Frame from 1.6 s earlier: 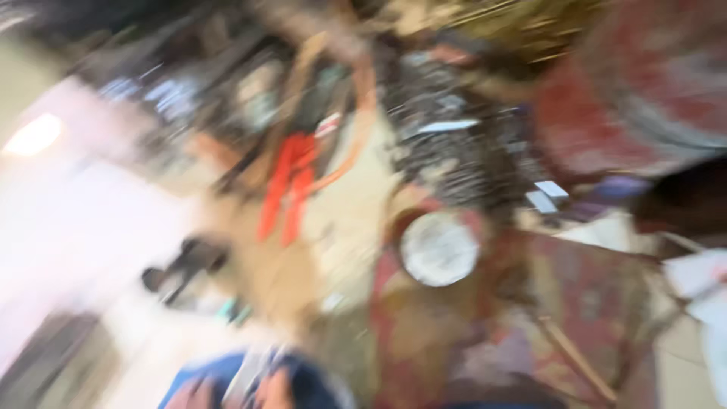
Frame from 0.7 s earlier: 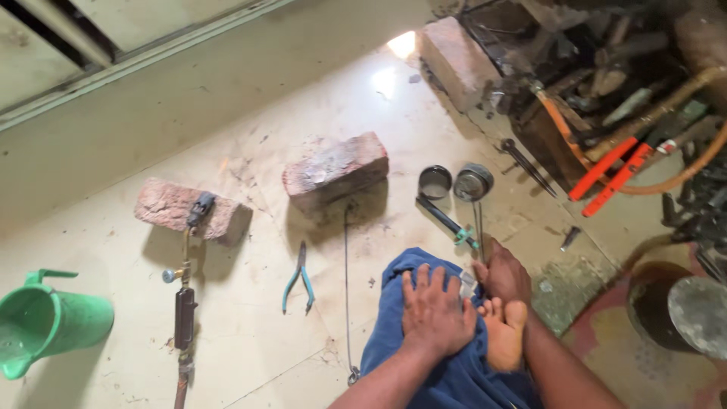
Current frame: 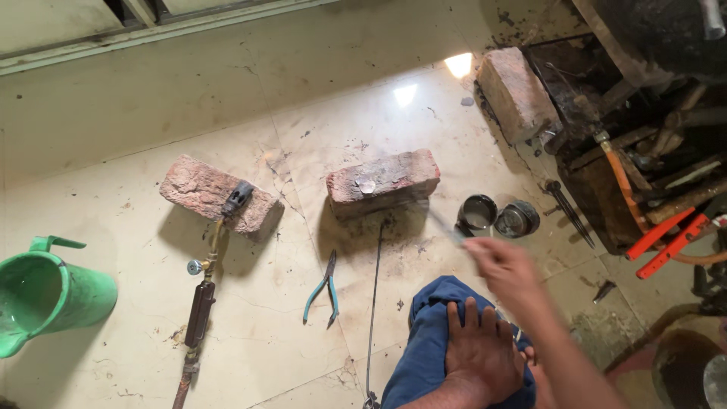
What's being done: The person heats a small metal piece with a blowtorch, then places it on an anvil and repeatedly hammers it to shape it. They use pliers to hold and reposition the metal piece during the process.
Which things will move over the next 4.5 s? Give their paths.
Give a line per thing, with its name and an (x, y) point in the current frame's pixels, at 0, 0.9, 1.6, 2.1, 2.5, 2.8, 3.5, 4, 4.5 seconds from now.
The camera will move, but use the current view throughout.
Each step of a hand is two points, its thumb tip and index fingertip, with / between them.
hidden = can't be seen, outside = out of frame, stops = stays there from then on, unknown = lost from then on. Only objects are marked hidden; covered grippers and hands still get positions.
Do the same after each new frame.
small flat metal disc: (366, 185) (369, 184) (486, 213) outside outside outside outside stops
long steel tweezers: (446, 226) (392, 209) (508, 259) outside outside outside outside outside outside
left hand: (521, 355)/(503, 317) (511, 348)/(497, 317) (507, 350)/(497, 323) (490, 353)/(483, 334) (488, 352)/(481, 333) (493, 355)/(482, 334) (487, 352)/(479, 332) (489, 354)/(479, 335) (493, 347)/(482, 331)
right hand: (475, 249)/(466, 252) (403, 221)/(402, 225) (528, 288)/(519, 290) outside outside outside outside outside outside

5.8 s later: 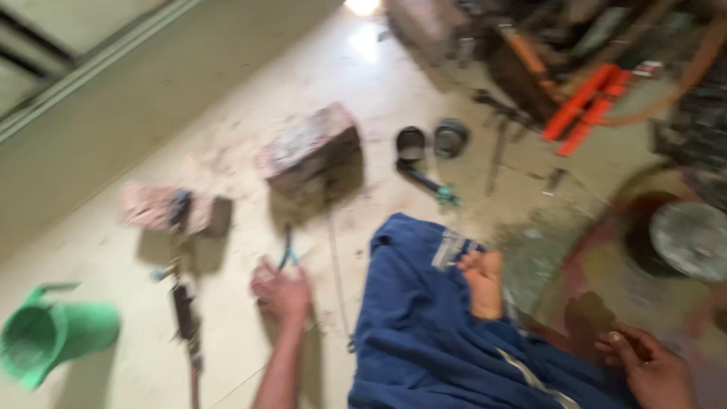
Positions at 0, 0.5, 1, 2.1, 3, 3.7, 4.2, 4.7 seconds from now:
small flat metal disc: (704, 242) (704, 242) (704, 242) (711, 245) (618, 187) (698, 230) (696, 228) (693, 226)
teal-handled pliers: (289, 254) hidden hidden (673, 267) (586, 221) (670, 244) stops
right hand: (607, 330)/(605, 322) (720, 381)/outside outside (723, 321)/(712, 308) outside outside outside outside

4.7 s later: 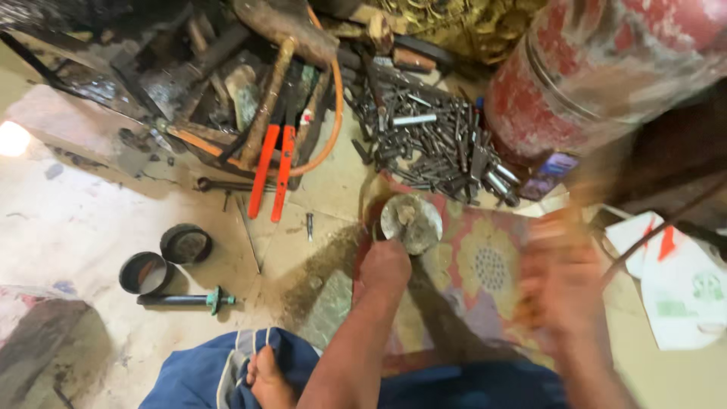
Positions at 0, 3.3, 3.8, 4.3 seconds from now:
small wooden-handled hammer: (579, 204) (650, 195) (661, 202) (647, 207)
right hand: (571, 234)/(545, 224) (556, 256)/(571, 209) (569, 231)/(578, 203) (576, 232)/(607, 199)

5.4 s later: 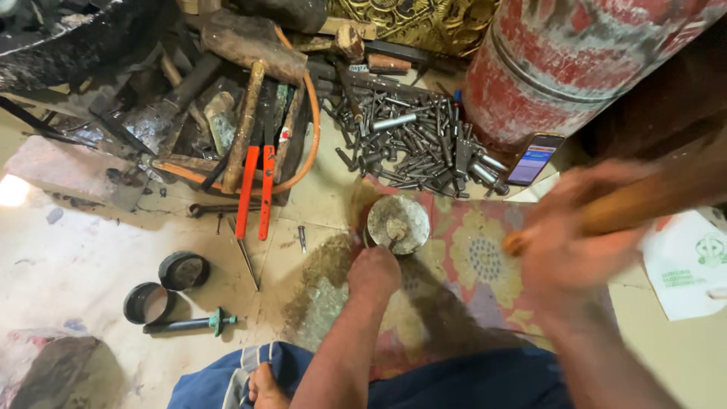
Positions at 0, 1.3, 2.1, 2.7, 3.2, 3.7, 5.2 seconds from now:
small flat metal disc: (396, 228) (394, 225) (395, 229) (397, 232) (335, 221) (352, 239) (394, 221)
teal-handled pliers: (390, 247) (385, 244) (385, 247) (383, 249) (327, 266) (343, 282) (391, 242)
small wooden-handled hammer: (647, 199) (481, 190) (444, 245) (443, 250) (654, 129) (468, 213) (566, 186)
left hand: (384, 259)/(383, 260) (384, 258)/(383, 263) (383, 265)/(381, 265) (382, 262)/(379, 264) (336, 287)/(328, 280) (352, 291)/(334, 275) (384, 253)/(384, 256)
right hand: (544, 226)/(562, 203) (478, 240)/(496, 232) (447, 262)/(448, 248) (446, 273)/(452, 258) outside (446, 238)/(449, 251) (543, 214)/(529, 196)

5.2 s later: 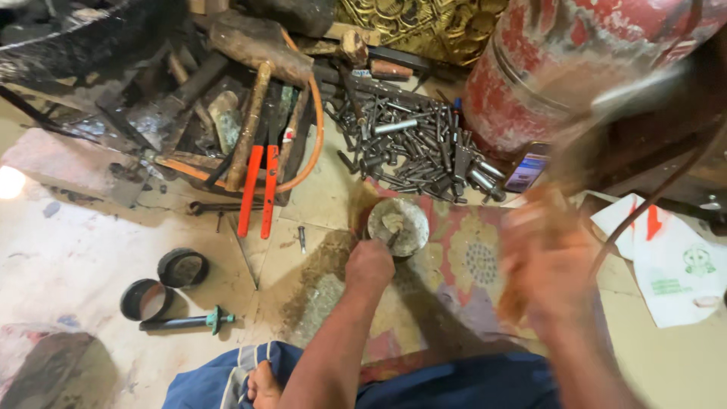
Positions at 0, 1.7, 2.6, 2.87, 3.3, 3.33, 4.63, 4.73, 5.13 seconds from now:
small wooden-handled hammer: (562, 187) (676, 186) (600, 163) (439, 253) (522, 227) (455, 249) (658, 169) (675, 191) (623, 169)
left hand: (382, 253)/(382, 255) (385, 258)/(384, 260) (393, 261)/(389, 258) (396, 258)/(387, 257) (390, 259)/(387, 257) (390, 258)/(387, 256) stops
right hand: (539, 214)/(526, 197) (552, 210)/(584, 177) (582, 210)/(553, 201) (433, 261)/(442, 250) (484, 246)/(499, 224) (458, 259)/(466, 239) (563, 209)/(583, 195) (554, 213)/(577, 199) (547, 220)/(560, 214)

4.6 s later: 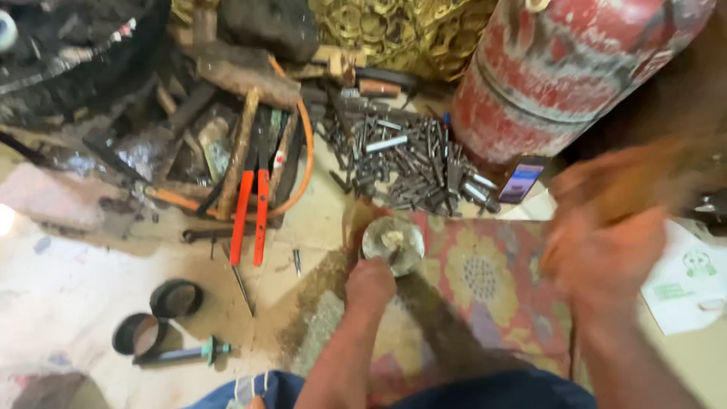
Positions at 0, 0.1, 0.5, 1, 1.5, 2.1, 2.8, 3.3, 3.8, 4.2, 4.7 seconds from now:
small flat metal disc: (393, 240) (393, 241) (393, 244) (392, 243) (393, 242) (331, 245) (390, 248) (390, 242) (390, 241) (390, 241) (387, 246)
teal-handled pliers: (392, 259) (390, 262) (391, 262) (390, 262) (387, 262) (324, 283) (388, 266) (387, 261) (389, 258) (389, 259) (387, 264)
small wooden-handled hammer: (642, 187) (661, 209) (610, 186) (579, 177) (502, 240) (445, 219) (425, 278) (443, 262) (515, 230) (656, 204) (658, 214)
left hand: (384, 273)/(383, 272) (382, 271)/(382, 271) (384, 275)/(382, 273) (379, 273)/(379, 273) (379, 273)/(378, 276) (332, 292)/(315, 297) (380, 277)/(380, 276) (383, 269)/(383, 271) (381, 269)/(381, 270) (383, 265)/(382, 267) (388, 269)/(385, 270)
right hand: (553, 229)/(571, 214) (544, 233)/(565, 218) (539, 239)/(551, 232) (533, 240)/(540, 231) (477, 280)/(498, 267) (411, 211)/(419, 217) (419, 274)/(430, 263) (446, 266)/(449, 243) (481, 247)/(495, 224) (538, 245)/(531, 228) (541, 220)/(555, 204)

